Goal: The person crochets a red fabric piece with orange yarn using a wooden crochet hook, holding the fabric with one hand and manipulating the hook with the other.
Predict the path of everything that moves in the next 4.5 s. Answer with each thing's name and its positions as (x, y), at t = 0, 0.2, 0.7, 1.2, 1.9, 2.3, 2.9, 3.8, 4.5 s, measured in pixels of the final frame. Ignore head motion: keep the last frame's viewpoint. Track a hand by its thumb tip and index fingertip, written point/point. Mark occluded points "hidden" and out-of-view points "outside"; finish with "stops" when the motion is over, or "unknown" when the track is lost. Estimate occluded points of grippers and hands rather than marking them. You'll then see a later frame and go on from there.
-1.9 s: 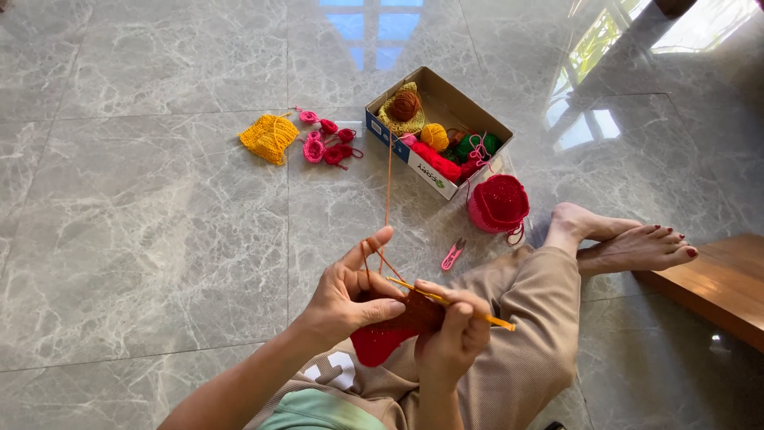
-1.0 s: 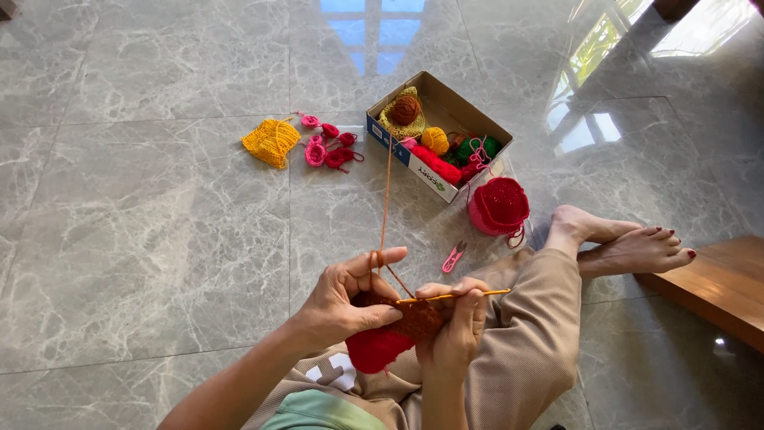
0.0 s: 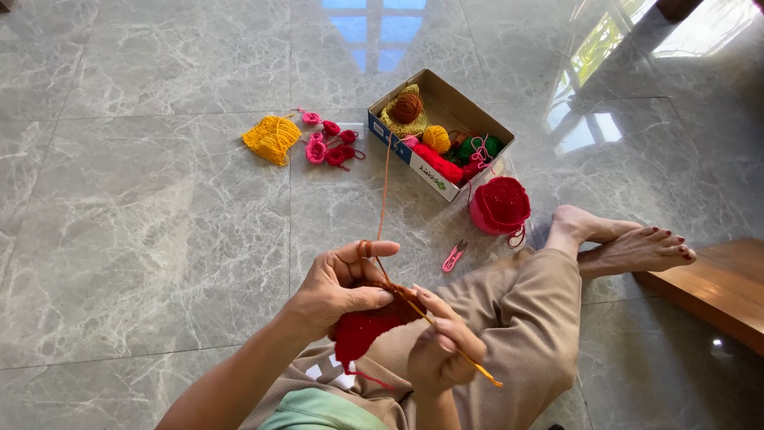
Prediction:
orange crochet hook: (448, 338) (460, 327) (442, 317) (440, 330) (444, 328) (475, 329) (432, 325) (440, 307) (454, 302)
red crochet piece with orange yarn edging: (370, 322) (376, 330) (384, 327) (400, 325) (379, 322) (377, 325) (374, 337) (386, 329) (385, 343)
left hand: (382, 301)/(394, 249) (383, 307)/(396, 265) (388, 315)/(392, 309) (393, 331)/(393, 223) (391, 307)/(399, 229) (394, 309)/(404, 241) (389, 314)/(409, 247) (393, 317)/(408, 248) (396, 314)/(412, 259)
right hand: (445, 338)/(446, 325) (476, 341)/(463, 324) (436, 312)/(439, 304) (439, 333)/(438, 323) (442, 335)/(444, 319) (492, 343)/(477, 325) (426, 333)/(428, 321) (451, 311)/(440, 301) (479, 311)/(460, 298)

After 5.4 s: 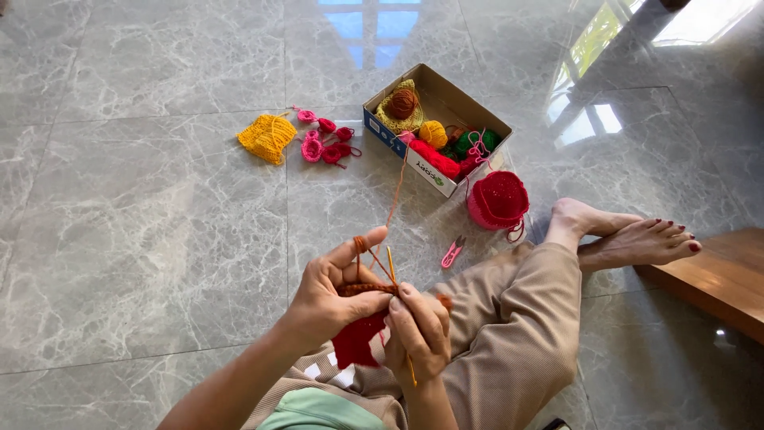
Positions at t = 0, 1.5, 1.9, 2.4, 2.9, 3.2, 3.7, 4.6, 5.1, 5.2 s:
orange crochet hook: (401, 317) (466, 323) (427, 318) (457, 334) (455, 310) (456, 314) (444, 296) (420, 316) (437, 313) (434, 315)
red crochet piece with orange yarn edging: (364, 328) (369, 326) (377, 341) (362, 335) (365, 345) (384, 337) (379, 332) (367, 335) (374, 331) (376, 330)
left hand: (382, 302)/(385, 234) (377, 297)/(388, 232) (403, 316)/(397, 237) (385, 310)/(392, 233) (382, 317)/(405, 253) (394, 320)/(402, 249) (387, 312)/(399, 248) (384, 306)/(395, 242) (390, 309)/(397, 247) (391, 307)/(395, 239)
right hand: (390, 312)/(391, 308) (481, 331)/(467, 319) (417, 310)/(417, 301) (461, 345)/(460, 328) (479, 313)/(458, 306) (455, 312)/(450, 301) (470, 300)/(451, 290) (414, 314)/(416, 312) (436, 312)/(434, 306) (430, 316)/(434, 310)

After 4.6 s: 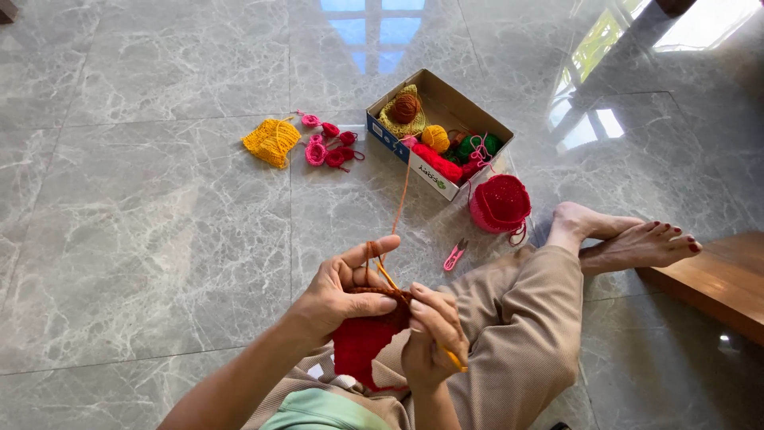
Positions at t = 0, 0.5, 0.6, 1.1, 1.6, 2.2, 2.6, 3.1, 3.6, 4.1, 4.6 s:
orange crochet hook: (421, 317) (437, 314) (435, 316) (423, 320) (457, 333) (451, 340) (472, 331) (463, 327) (464, 304) (417, 308) (450, 304)
red crochet piece with orange yarn edging: (369, 336) (375, 332) (377, 331) (366, 336) (379, 335) (364, 340) (357, 336) (356, 351) (394, 332) (368, 333) (375, 336)
left hand: (385, 307)/(396, 244) (391, 310)/(398, 249) (392, 308)/(396, 241) (385, 311)/(393, 240) (393, 312)/(393, 236) (376, 316)/(397, 247) (371, 316)/(399, 264) (372, 324)/(410, 267) (382, 326)/(400, 255) (385, 312)/(395, 253) (380, 316)/(396, 258)
right hand: (415, 315)/(417, 312) (437, 313)/(435, 307) (431, 316)/(435, 311) (421, 320)/(421, 312) (469, 345)/(457, 327) (452, 351)/(450, 331) (487, 342)/(472, 327) (488, 332)/(469, 326) (481, 306)/(463, 301) (406, 301)/(410, 293) (477, 306)/(457, 301)

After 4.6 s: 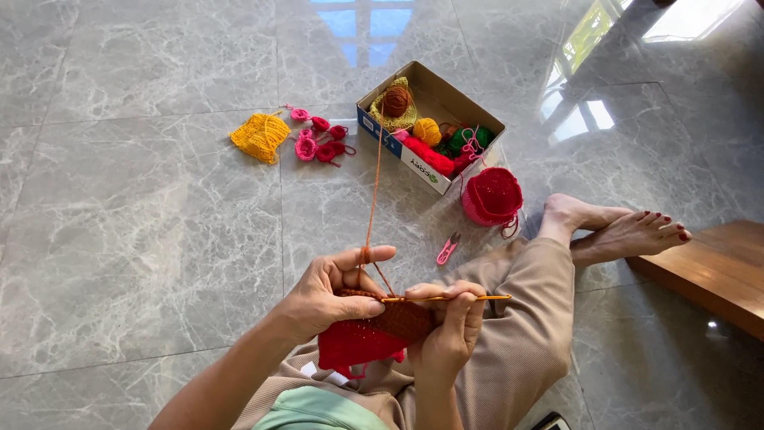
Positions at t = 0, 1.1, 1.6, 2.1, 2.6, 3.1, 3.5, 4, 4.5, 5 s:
orange crochet hook: (445, 299) (451, 335) (437, 318) (418, 317) (462, 328) (441, 314) (416, 314) (444, 334) (453, 320) (456, 325)
red crochet piece with orange yarn edging: (370, 332) (368, 332) (380, 334) (377, 327) (368, 328) (367, 326) (373, 330) (359, 333) (356, 340) (352, 348)
left hand: (375, 312)/(391, 253) (368, 306)/(384, 273) (384, 303)/(389, 246) (394, 299)/(388, 236) (378, 307)/(391, 271) (382, 301)/(366, 210) (386, 308)/(358, 217) (373, 306)/(366, 218) (368, 310)/(377, 222) (361, 319)/(389, 235)
right hand: (472, 300)/(452, 296) (467, 341)/(458, 334) (443, 320)/(440, 313) (415, 313)/(417, 308) (476, 338)/(465, 323) (460, 325)/(443, 309) (410, 316)/(411, 306) (446, 341)/(444, 328) (478, 329)/(461, 319) (485, 333)/(466, 323)

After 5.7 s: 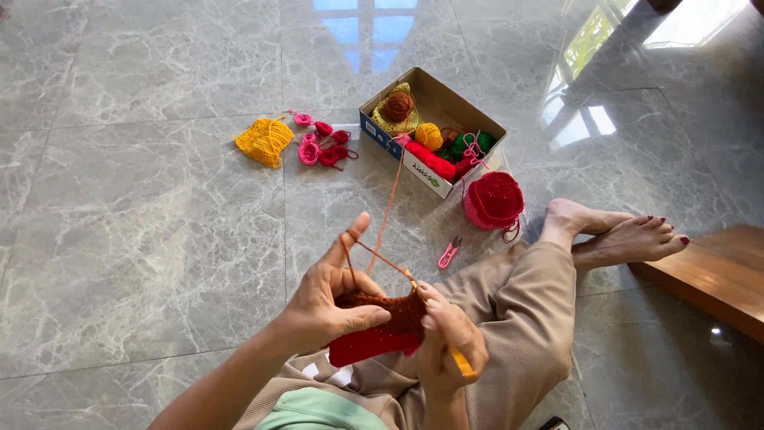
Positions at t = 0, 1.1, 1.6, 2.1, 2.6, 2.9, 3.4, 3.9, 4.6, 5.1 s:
orange crochet hook: (437, 320) (428, 348) (457, 341) (430, 325) (453, 335) (457, 323) (438, 318) (425, 319) (439, 320) (466, 335)
red crochet piece with orange yarn edging: (380, 331) (380, 318) (363, 335) (375, 338) (362, 336) (370, 337) (376, 343) (376, 345) (374, 345) (359, 348)
left hand: (379, 321)/(365, 217) (386, 297)/(371, 228) (373, 311)/(378, 234) (388, 314)/(380, 230) (376, 311)/(372, 228) (380, 303)/(371, 223) (394, 316)/(386, 232) (399, 325)/(383, 228) (391, 320)/(384, 230) (373, 325)/(392, 231)
right hand: (429, 316)/(431, 307) (419, 341)/(423, 335) (469, 357)/(461, 340) (429, 327)/(429, 320) (459, 347)/(458, 330) (481, 331)/(459, 320) (442, 322)/(434, 318) (421, 327)/(421, 319) (451, 336)/(442, 320) (493, 346)/(473, 335)

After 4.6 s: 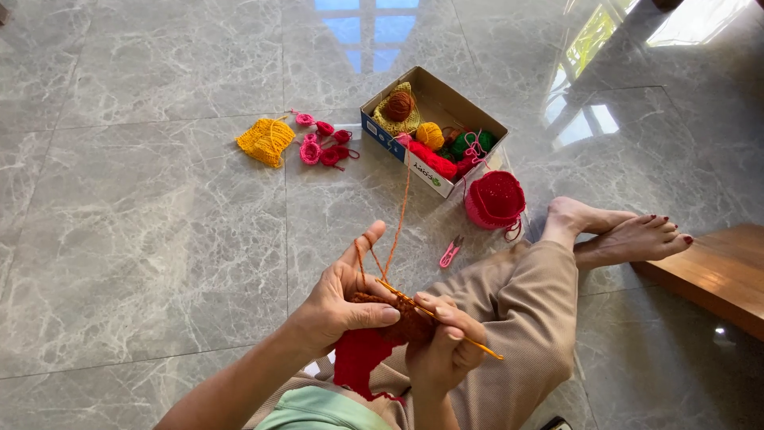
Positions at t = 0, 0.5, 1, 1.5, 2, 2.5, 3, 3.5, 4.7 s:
orange crochet hook: (439, 319) (466, 333) (469, 340) (455, 332) (456, 309) (464, 308) (468, 315) (456, 304) (463, 306)
red crochet piece with orange yarn edging: (374, 344) (359, 347) (363, 349) (380, 351) (386, 351) (386, 352) (380, 346) (388, 345) (391, 343)
left hand: (391, 319)/(384, 229) (372, 324)/(391, 230) (374, 327)/(386, 226) (400, 328)/(383, 227) (400, 328)/(381, 227) (395, 328)/(389, 231) (387, 321)/(383, 223) (401, 321)/(387, 227) (401, 321)/(402, 241)
right hand: (451, 334)/(442, 319) (493, 345)/(473, 333) (495, 356)/(474, 338) (475, 347)/(457, 331) (486, 316)/(463, 309) (494, 316)/(474, 309) (499, 322)/(479, 317) (483, 313)/(464, 304) (491, 316)/(471, 304)

